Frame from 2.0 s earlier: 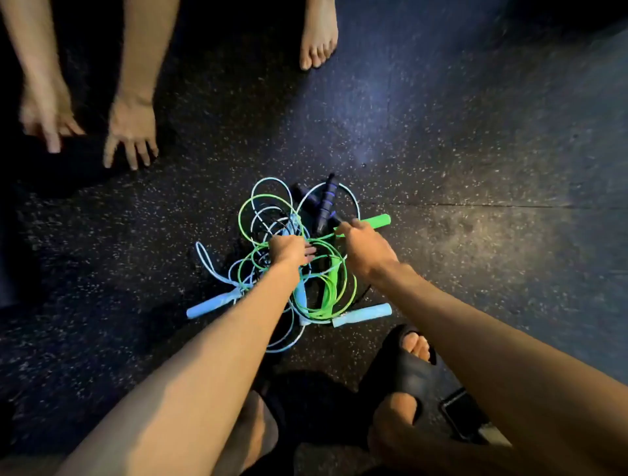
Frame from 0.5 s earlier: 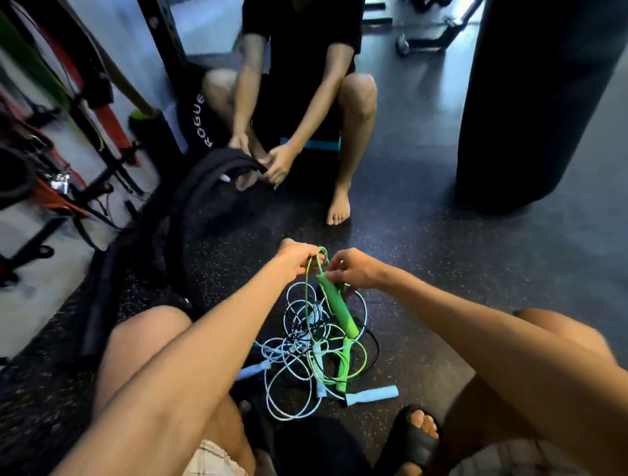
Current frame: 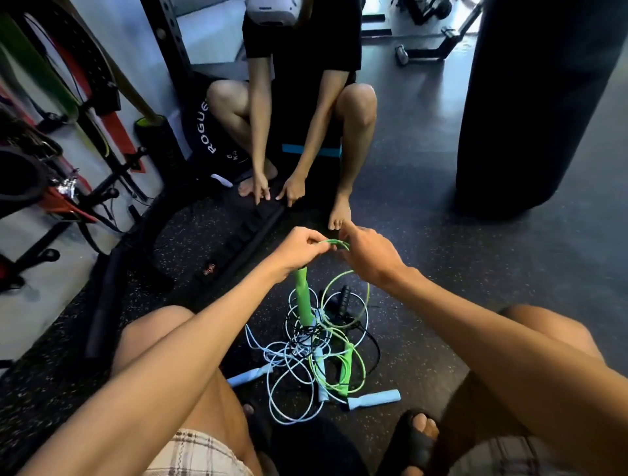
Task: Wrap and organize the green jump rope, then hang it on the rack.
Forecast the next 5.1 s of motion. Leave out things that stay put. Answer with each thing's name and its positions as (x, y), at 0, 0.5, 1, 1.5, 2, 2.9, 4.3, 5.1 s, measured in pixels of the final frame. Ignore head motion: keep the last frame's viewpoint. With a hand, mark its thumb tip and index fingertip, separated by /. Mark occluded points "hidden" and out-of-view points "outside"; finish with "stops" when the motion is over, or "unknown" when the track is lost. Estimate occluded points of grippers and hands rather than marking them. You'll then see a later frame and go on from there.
green jump rope: (324, 299) (329, 288) (344, 276) (322, 280) (316, 280) (324, 292) (333, 313) (347, 287)
left hand: (326, 247)/(330, 252) (325, 237)/(318, 228) (317, 226)/(325, 210) (312, 219)/(320, 231) (300, 197)/(315, 202) (335, 235)/(340, 255) (338, 244)/(340, 260) (317, 203)/(335, 208)
right hand: (336, 247)/(344, 238) (335, 227)/(336, 233) (354, 230)/(349, 217) (344, 242)/(328, 240) (329, 253)/(328, 261) (347, 209)/(347, 219) (346, 255)/(347, 268) (361, 242)/(360, 264)

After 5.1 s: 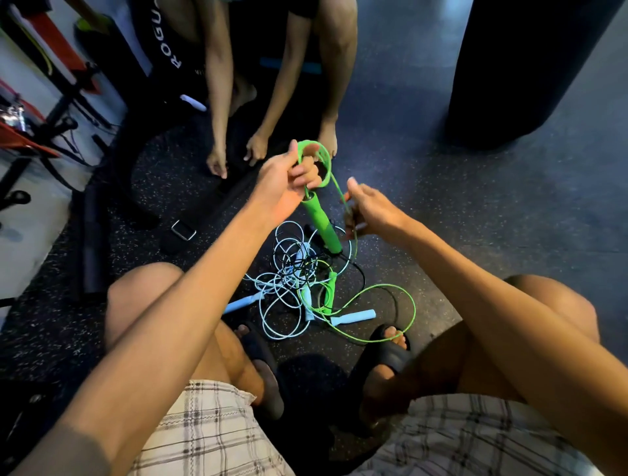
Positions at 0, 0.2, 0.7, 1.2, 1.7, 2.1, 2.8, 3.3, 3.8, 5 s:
green jump rope: (329, 231) (321, 216) (315, 236) (317, 220) (295, 215) (305, 238) (309, 207) (282, 207) (299, 229) (282, 197)
left hand: (298, 145)/(317, 152) (276, 142)/(294, 146) (308, 181)/(316, 200) (317, 168)/(329, 189) (266, 141)/(284, 145) (295, 172)/(302, 193) (295, 153)/(310, 167) (248, 145)/(267, 149) (312, 183)/(315, 206) (256, 150)/(277, 157)
right hand: (344, 186)/(342, 207) (330, 228)/(337, 231) (326, 197)/(327, 205) (341, 172)/(346, 178) (320, 237)/(326, 240) (318, 199)/(321, 209) (327, 187)/(331, 201) (316, 227)/(320, 230) (318, 191)/(321, 203) (320, 233)/(323, 231)

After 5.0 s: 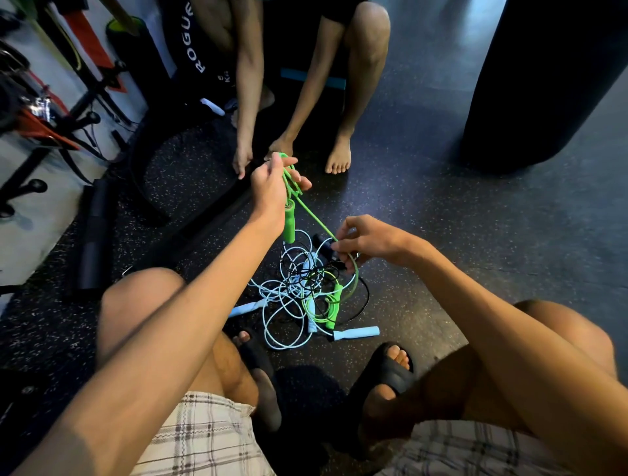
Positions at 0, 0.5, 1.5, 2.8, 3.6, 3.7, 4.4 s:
green jump rope: (299, 206) (324, 228) (315, 203) (323, 245) (317, 195) (310, 195) (310, 197)
left hand: (278, 158)/(298, 166) (329, 201)/(325, 223) (295, 153)/(315, 166) (351, 213)/(339, 239) (305, 150)/(315, 162) (298, 148)/(308, 159) (321, 177)/(319, 192)
right hand: (335, 245)/(339, 244) (336, 218)/(335, 227) (336, 241)/(342, 237) (358, 176)/(354, 207) (341, 229)/(349, 245) (341, 244)/(348, 248) (336, 233)/(337, 240)

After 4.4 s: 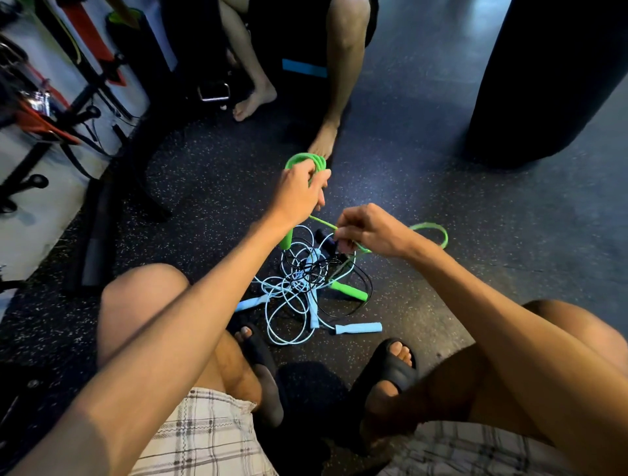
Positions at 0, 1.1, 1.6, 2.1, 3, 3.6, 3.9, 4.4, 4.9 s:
green jump rope: (312, 191) (314, 185) (285, 178) (329, 196) (305, 184) (285, 186) (314, 196) (334, 221) (298, 180)
left hand: (323, 171)/(321, 187) (298, 132)/(299, 156) (276, 137)/(287, 148) (335, 183)/(327, 203) (281, 135)/(288, 153) (276, 149)/(285, 156) (320, 177)/(321, 190) (343, 176)/(341, 203) (282, 135)/(298, 145)
right hand: (338, 229)/(339, 236) (353, 187)/(348, 236) (332, 224)/(332, 239) (352, 194)/(334, 205) (365, 193)/(366, 203) (339, 239)/(343, 242) (342, 208)/(339, 219) (357, 181)/(361, 195) (342, 238)/(350, 251)

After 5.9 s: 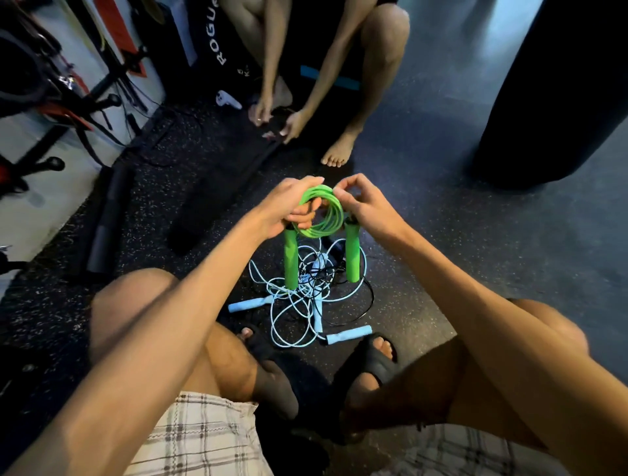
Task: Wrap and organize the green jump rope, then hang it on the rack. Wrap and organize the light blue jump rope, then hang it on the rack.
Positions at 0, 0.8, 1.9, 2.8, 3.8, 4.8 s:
green jump rope: (320, 221) (200, 173) (85, 172) (35, 175) (46, 182) (46, 182)
light blue jump rope: (302, 294) (302, 294) (302, 294) (302, 294) (302, 294) (301, 277)
left hand: (326, 180)/(320, 209) (177, 149)/(188, 158) (59, 170)/(51, 168) (50, 198)/(20, 180) (194, 247)/(193, 248) (256, 292)/(258, 278)
right hand: (336, 190)/(337, 193) (201, 151)/(202, 154) (81, 151)/(76, 152) (78, 181)/(44, 161) (207, 220)/(209, 225) (278, 288)/(275, 282)

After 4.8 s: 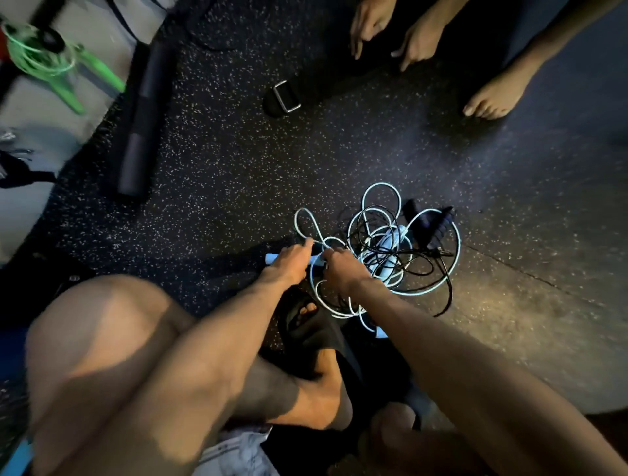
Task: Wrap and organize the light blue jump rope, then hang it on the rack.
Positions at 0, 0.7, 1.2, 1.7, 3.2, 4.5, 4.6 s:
light blue jump rope: (361, 257) (357, 256) (376, 280) (394, 277) (398, 294) (387, 281) (388, 284)
left hand: (300, 264)/(307, 244) (351, 226)/(346, 223) (454, 237)/(455, 217) (561, 229)/(533, 243) outside/(619, 271) (534, 133)/(546, 168) (549, 166)/(560, 201)
right hand: (328, 269)/(326, 256) (402, 258)/(412, 233) (525, 258)/(536, 244) (600, 280)/(579, 267) outside (603, 294)/(595, 301) outside/(625, 300)

